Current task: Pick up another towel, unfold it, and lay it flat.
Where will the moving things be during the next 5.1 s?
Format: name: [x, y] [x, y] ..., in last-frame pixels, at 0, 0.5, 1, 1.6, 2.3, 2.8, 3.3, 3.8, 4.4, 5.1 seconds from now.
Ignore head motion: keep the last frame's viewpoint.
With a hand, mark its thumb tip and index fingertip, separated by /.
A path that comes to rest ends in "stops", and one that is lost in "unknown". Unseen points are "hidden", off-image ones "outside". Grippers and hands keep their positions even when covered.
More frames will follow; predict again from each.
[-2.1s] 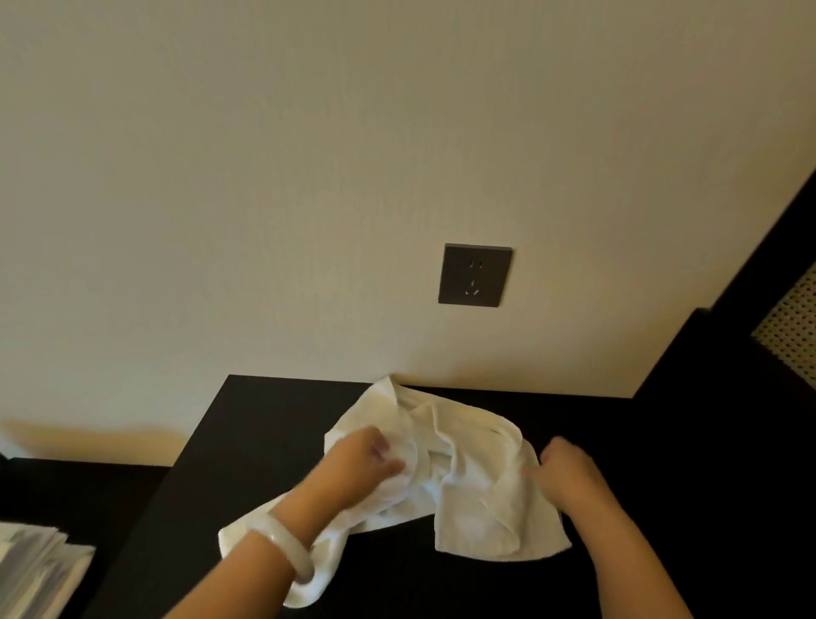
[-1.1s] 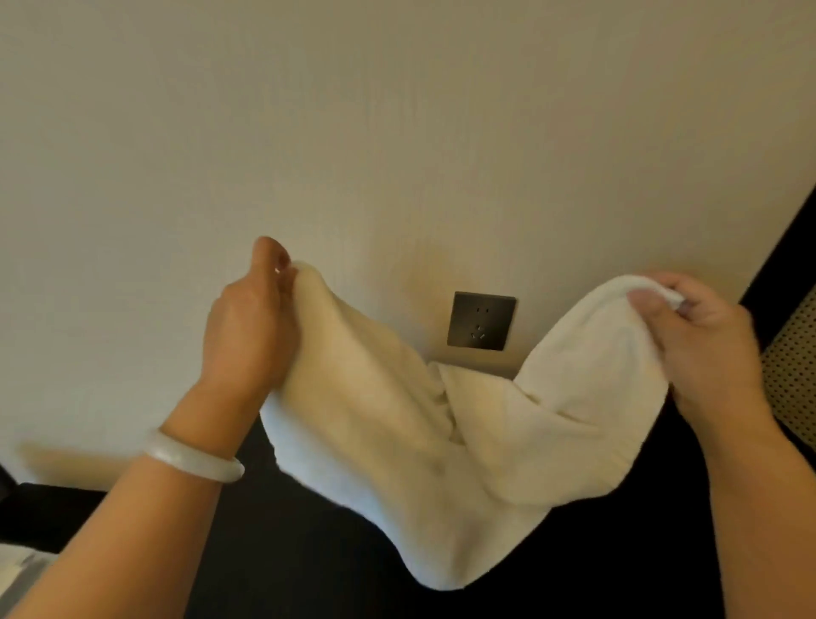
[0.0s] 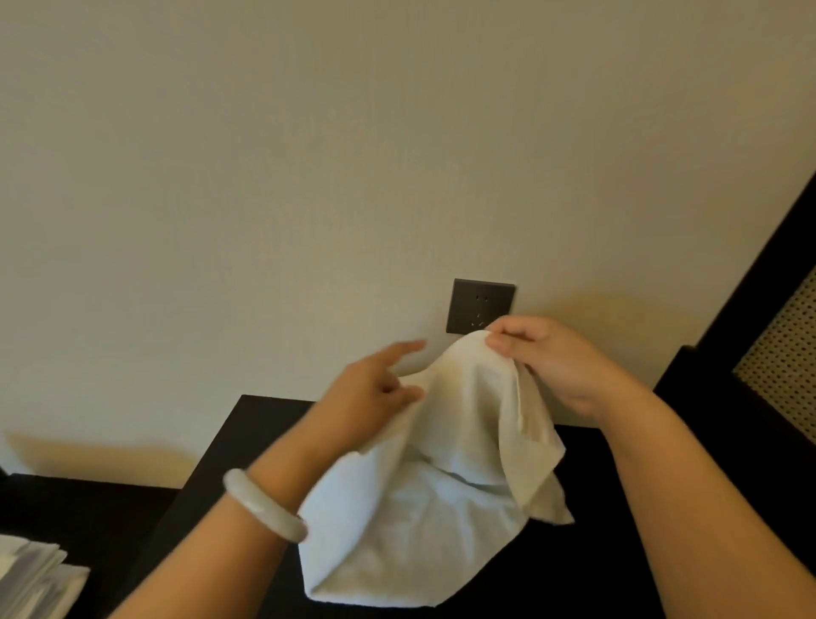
white hand towel: [436, 475] [424, 507] [423, 531] [442, 514] [486, 529] [488, 373] [473, 408] [479, 391] [467, 391] [434, 471]
left hand: [419, 384]/[430, 342] [399, 416]/[396, 416] [418, 497]/[430, 486] [431, 523]/[446, 510] [330, 488]/[329, 476] [293, 204]/[306, 197] [301, 223]/[290, 227] [288, 230]/[303, 220] [295, 251]/[308, 241] [271, 501]/[279, 495]
right hand: [486, 340]/[478, 351] [497, 448]/[486, 446] [442, 502]/[440, 497] [526, 474]/[520, 462] [609, 448]/[600, 435] [725, 275]/[730, 264] [718, 301]/[736, 283] [713, 292]/[717, 282] [684, 288]/[683, 275] [579, 504]/[574, 512]

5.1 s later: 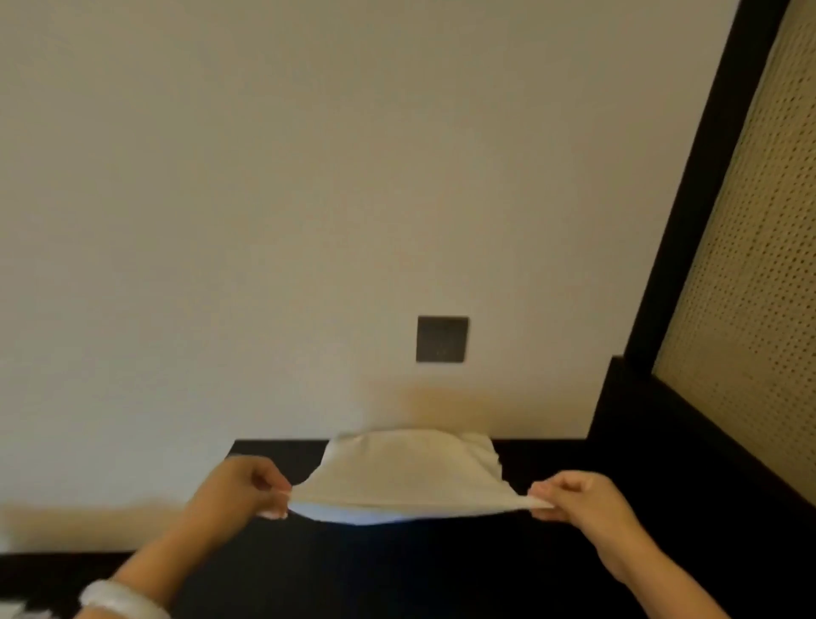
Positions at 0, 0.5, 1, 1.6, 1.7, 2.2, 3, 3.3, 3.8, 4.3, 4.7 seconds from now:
white hand towel: [411, 475] [413, 547] [414, 559] [417, 557] [417, 557] [416, 557] [412, 563] [417, 563] [417, 572] outside [407, 597]
left hand: [273, 513]/[279, 506] outside outside outside outside outside outside/[380, 567] outside/[376, 566] [356, 606]/[351, 548] [339, 585]/[318, 538] [342, 585]/[326, 538]
right hand: [533, 491]/[530, 498] outside outside outside outside outside outside outside [475, 593]/[488, 545] [414, 594]/[420, 537] [330, 485]/[332, 478]

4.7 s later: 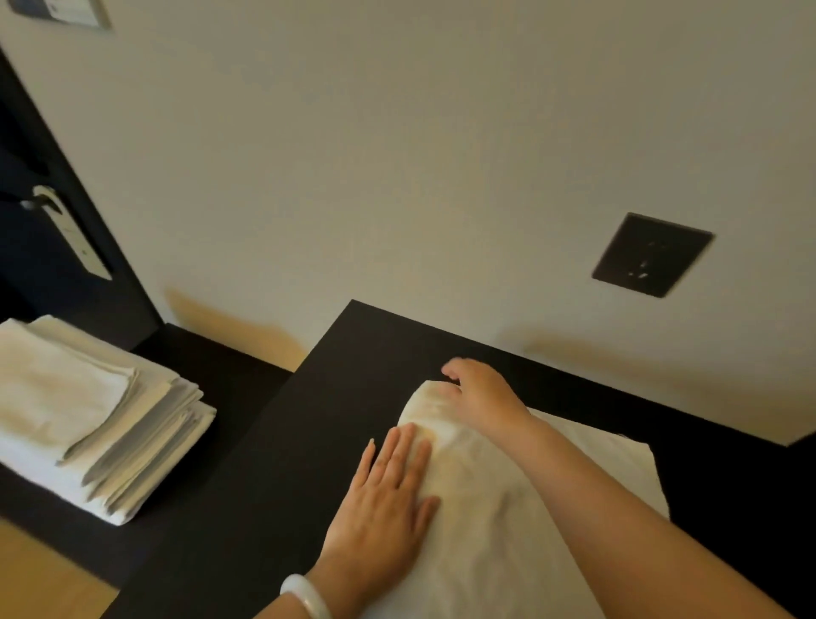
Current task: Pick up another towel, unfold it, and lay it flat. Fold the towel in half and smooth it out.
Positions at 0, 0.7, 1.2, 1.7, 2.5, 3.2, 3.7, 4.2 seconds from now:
white hand towel: [504, 530] [492, 507] [496, 505] [496, 505] [502, 512] [495, 517] stops
left hand: [440, 492]/[430, 437] [425, 492]/[410, 454] [425, 495]/[403, 453] [444, 455]/[428, 405] [475, 444]/[470, 409] [483, 436]/[469, 411] [488, 459]/[484, 426] [460, 501]/[460, 459]
right hand: [443, 383]/[444, 374] [416, 396]/[424, 396] [433, 354]/[425, 342] [464, 427]/[465, 410] [635, 461]/[636, 450] [540, 444]/[540, 401] [548, 455]/[560, 425] [554, 515]/[568, 494]

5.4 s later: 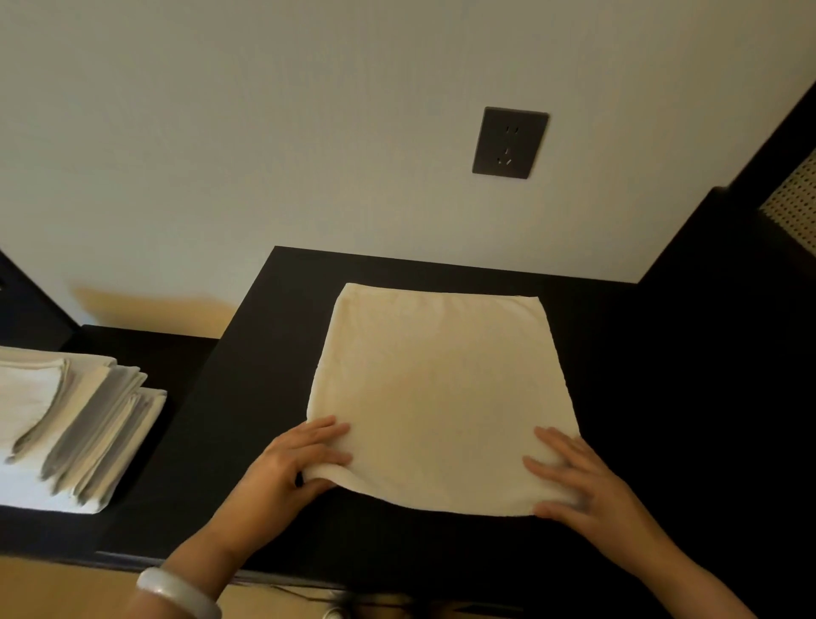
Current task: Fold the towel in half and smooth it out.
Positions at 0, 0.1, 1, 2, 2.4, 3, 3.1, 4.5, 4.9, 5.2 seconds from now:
white hand towel: [441, 396] [442, 392] [439, 411] [441, 395] [445, 389] [443, 384] stops
left hand: [336, 487]/[354, 457] [335, 480]/[351, 461] [332, 354]/[339, 358] [347, 318]/[352, 316] [433, 325]/[440, 319] [423, 327]/[424, 320] [420, 323]/[416, 319] [448, 386]/[447, 364] [366, 371]/[358, 336] [395, 356]/[392, 320]
right hand: [534, 513]/[518, 456] [536, 502]/[518, 472] [544, 396]/[539, 393] [543, 339]/[549, 348] [464, 335]/[460, 331] [470, 327]/[470, 327] [468, 326]/[473, 328] [466, 395]/[476, 366] [557, 395]/[583, 368] [484, 370]/[501, 335]

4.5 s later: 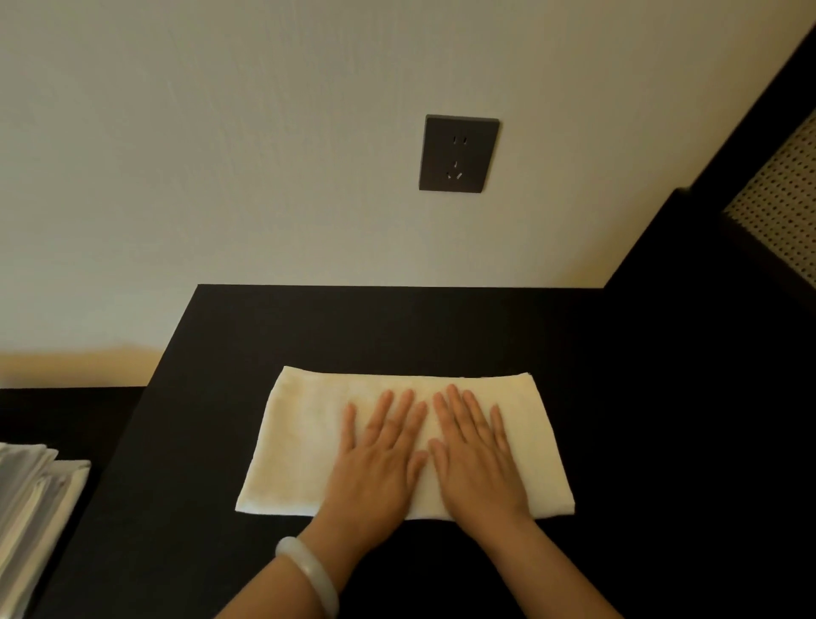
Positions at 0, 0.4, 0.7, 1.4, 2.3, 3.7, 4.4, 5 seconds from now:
white hand towel: [408, 443] [408, 443] [408, 443] [408, 443] [408, 443] [412, 452] outside outside
left hand: [415, 444]/[412, 412] [315, 447]/[304, 396] [349, 421]/[344, 370] [264, 479]/[257, 491] [331, 426]/[326, 383] [265, 448]/[262, 442] outside outside
right hand: [437, 447]/[445, 408] [536, 438]/[561, 400] [455, 418]/[469, 372] [254, 424]/[258, 376] [362, 432]/[369, 384] [514, 419]/[521, 411] [118, 535]/[133, 501] outside

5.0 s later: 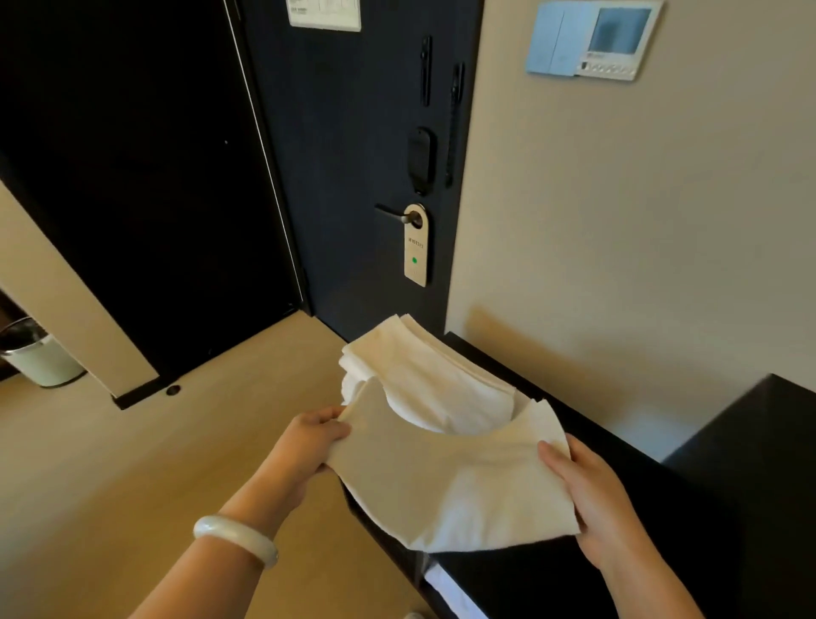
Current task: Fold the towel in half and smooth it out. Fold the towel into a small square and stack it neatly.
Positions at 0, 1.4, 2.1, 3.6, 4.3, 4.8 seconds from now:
white hand towel: [453, 485] [417, 372] [420, 367] [406, 372] [413, 366] [425, 378]
left hand: [345, 430]/[363, 424] [380, 330]/[379, 331] [354, 316]/[371, 331] [351, 361]/[343, 352] [355, 351]/[349, 353] [365, 332]/[367, 342]
right hand: [537, 442]/[533, 432] [497, 403]/[529, 403] [375, 343]/[390, 331] [368, 355]/[357, 342] [347, 367]/[345, 370] [418, 406]/[423, 409]

